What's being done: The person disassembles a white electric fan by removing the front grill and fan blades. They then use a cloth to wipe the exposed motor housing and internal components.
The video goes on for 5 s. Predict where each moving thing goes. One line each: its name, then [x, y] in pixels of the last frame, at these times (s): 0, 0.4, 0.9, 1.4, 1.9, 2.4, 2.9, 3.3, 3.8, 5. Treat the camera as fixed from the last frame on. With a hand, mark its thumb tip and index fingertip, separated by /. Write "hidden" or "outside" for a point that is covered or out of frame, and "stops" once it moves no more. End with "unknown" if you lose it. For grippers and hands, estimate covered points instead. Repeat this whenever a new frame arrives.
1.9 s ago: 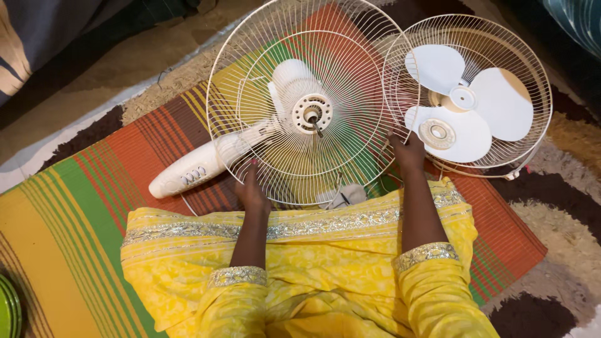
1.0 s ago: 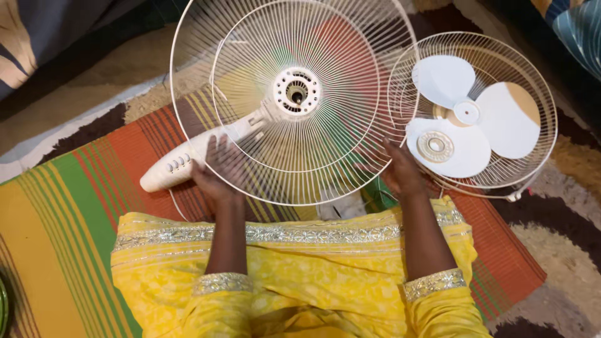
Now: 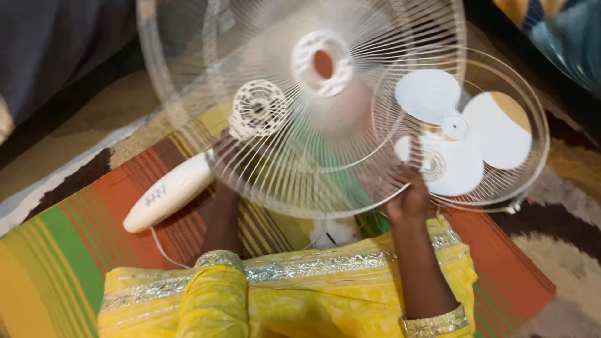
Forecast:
white wire rear fan grill with open hub: [321, 64] [483, 103] [478, 124] [468, 136] stops
white fan body with motor housing: [203, 167] [211, 171] [208, 176] [204, 181] [193, 192] [185, 213] [203, 233] [216, 240] [233, 238] [235, 237]
small off-white cloth: [333, 232] [333, 232] [333, 232] [333, 232] [335, 229] [332, 225] [378, 183] [348, 171] [318, 205] [333, 206]
left hand: [254, 167]/[235, 135] [251, 166]/[222, 130] [243, 161]/[222, 133] [233, 159]/[224, 132] [241, 168]/[237, 141] [251, 171]/[238, 151] [264, 206]/[259, 176] [274, 210]/[257, 176] [297, 206]/[291, 181] [302, 209]/[300, 206]
right hand: [402, 169]/[403, 158] [489, 184]/[500, 170] [482, 186]/[486, 181] [461, 178]/[514, 179] [340, 232]/[356, 209] [343, 231]/[348, 220] [372, 184]/[382, 174] [351, 188]/[351, 175] [330, 202]/[330, 187] [336, 206]/[339, 181]

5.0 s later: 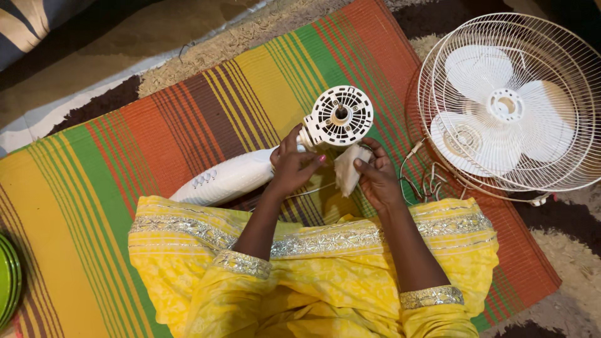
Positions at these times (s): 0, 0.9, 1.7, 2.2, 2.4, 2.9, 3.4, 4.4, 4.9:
small off-white cloth: [349, 167] [334, 173] [334, 162] [343, 173] [336, 161] [335, 165] [339, 166] [330, 169] [325, 167]
left hand: [322, 162]/[319, 160] [321, 157]/[320, 157] [318, 158]/[312, 166] [319, 164]/[315, 164] [319, 164]/[316, 164] [314, 164]/[316, 169] [322, 175]/[320, 161] [329, 181]/[319, 164] [328, 176]/[320, 158]
right hand: [356, 161]/[363, 139] [349, 165]/[355, 153] [358, 157]/[361, 152] [362, 159]/[369, 152] [359, 162]/[369, 151] [363, 159]/[370, 152] [361, 160]/[368, 148] [356, 157]/[358, 148] [340, 177]/[347, 170]

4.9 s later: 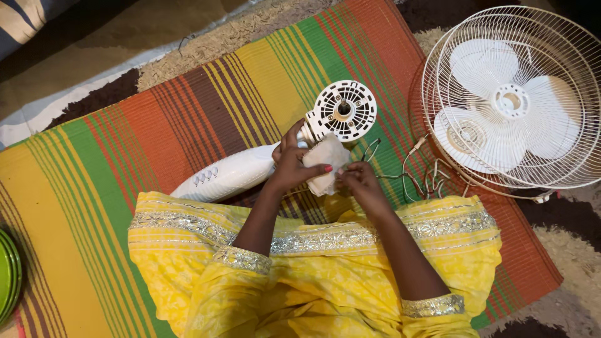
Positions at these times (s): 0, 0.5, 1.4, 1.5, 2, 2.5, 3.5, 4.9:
white fan body with motor housing: [264, 160] [263, 160] [263, 159] [264, 159] [263, 160] [262, 160] [261, 162] [254, 173]
small off-white cloth: [326, 163] [332, 163] [329, 158] [326, 160] [320, 167] [380, 129] [369, 113] [356, 142]
left hand: [329, 173]/[321, 155] [318, 153]/[319, 154] [323, 161]/[319, 157] [324, 163]/[319, 158] [322, 163]/[315, 161] [322, 162]/[312, 159] [319, 150]/[307, 119] [311, 166]/[303, 144]
right hand: [341, 173]/[348, 167] [345, 167]/[354, 155] [346, 176]/[338, 158] [335, 183]/[335, 159] [329, 173]/[327, 155] [383, 145]/[386, 133] [355, 137]/[356, 117] [365, 151]/[356, 133]

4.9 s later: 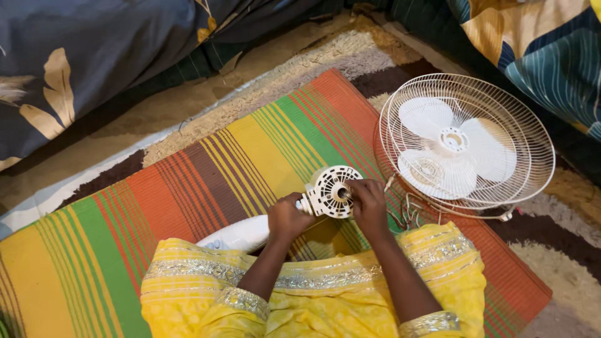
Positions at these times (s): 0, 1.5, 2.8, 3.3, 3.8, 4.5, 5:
small off-white cloth: [349, 189] [346, 174] [349, 170] [351, 181] [349, 177] [345, 187] [339, 200]
left hand: [312, 215]/[302, 197] [316, 217]/[303, 190] [324, 216]/[307, 184] stops
right hand: [358, 196]/[348, 181] [355, 195]/[339, 174] [358, 180]/[348, 169] [358, 195]/[352, 182] [353, 186]/[349, 174] [350, 200]/[345, 189] [342, 207]/[339, 194]

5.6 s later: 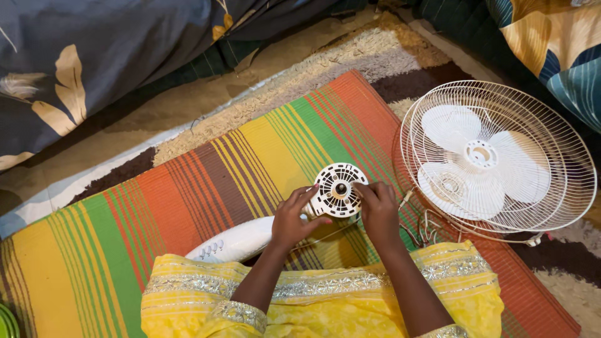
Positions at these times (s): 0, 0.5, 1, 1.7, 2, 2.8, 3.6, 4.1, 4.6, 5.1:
small off-white cloth: [355, 189] [342, 206] [348, 197] [334, 216] [335, 192] [343, 210] [344, 211] [369, 193] [345, 207] [371, 187]
right hand: [363, 197]/[355, 185] [346, 218]/[338, 206] [357, 203]/[348, 194] [347, 228]/[336, 218] [347, 207]/[336, 193] [351, 217]/[344, 204] [342, 218]/[342, 204] [362, 190]/[370, 191] [346, 214]/[347, 202] [371, 185]/[372, 181]

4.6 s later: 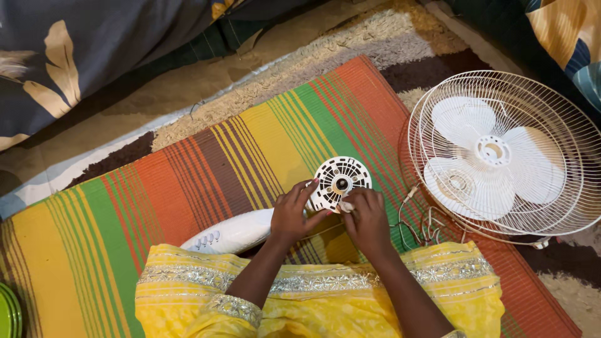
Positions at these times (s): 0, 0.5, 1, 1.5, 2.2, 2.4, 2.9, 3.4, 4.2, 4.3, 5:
white fan body with motor housing: [263, 223] [263, 224] [263, 224] [263, 226] [270, 226] [270, 225] [274, 227] [281, 225] stops
small off-white cloth: [346, 205] [373, 184] [356, 191] [372, 176] [353, 187] [357, 184] [359, 169] [347, 174] [345, 177] [346, 176] [358, 172]
left hand: [329, 213]/[315, 180] [329, 214]/[314, 181] [329, 217]/[319, 182] [329, 221]/[322, 189] [328, 218]/[324, 193] [327, 219]/[322, 192] [330, 222]/[327, 197] [343, 189]/[339, 177] [340, 191]/[342, 182] [342, 190]/[342, 181] [352, 175]/[353, 167]
right hand: [346, 212]/[348, 199] [374, 182]/[374, 179] [360, 195]/[356, 183] [377, 186]/[371, 173] [366, 199]/[354, 182] [365, 192]/[359, 178] [366, 177]/[361, 169] [357, 181]/[355, 172] [363, 179]/[356, 172] [361, 179]/[354, 174] [363, 175]/[363, 169]

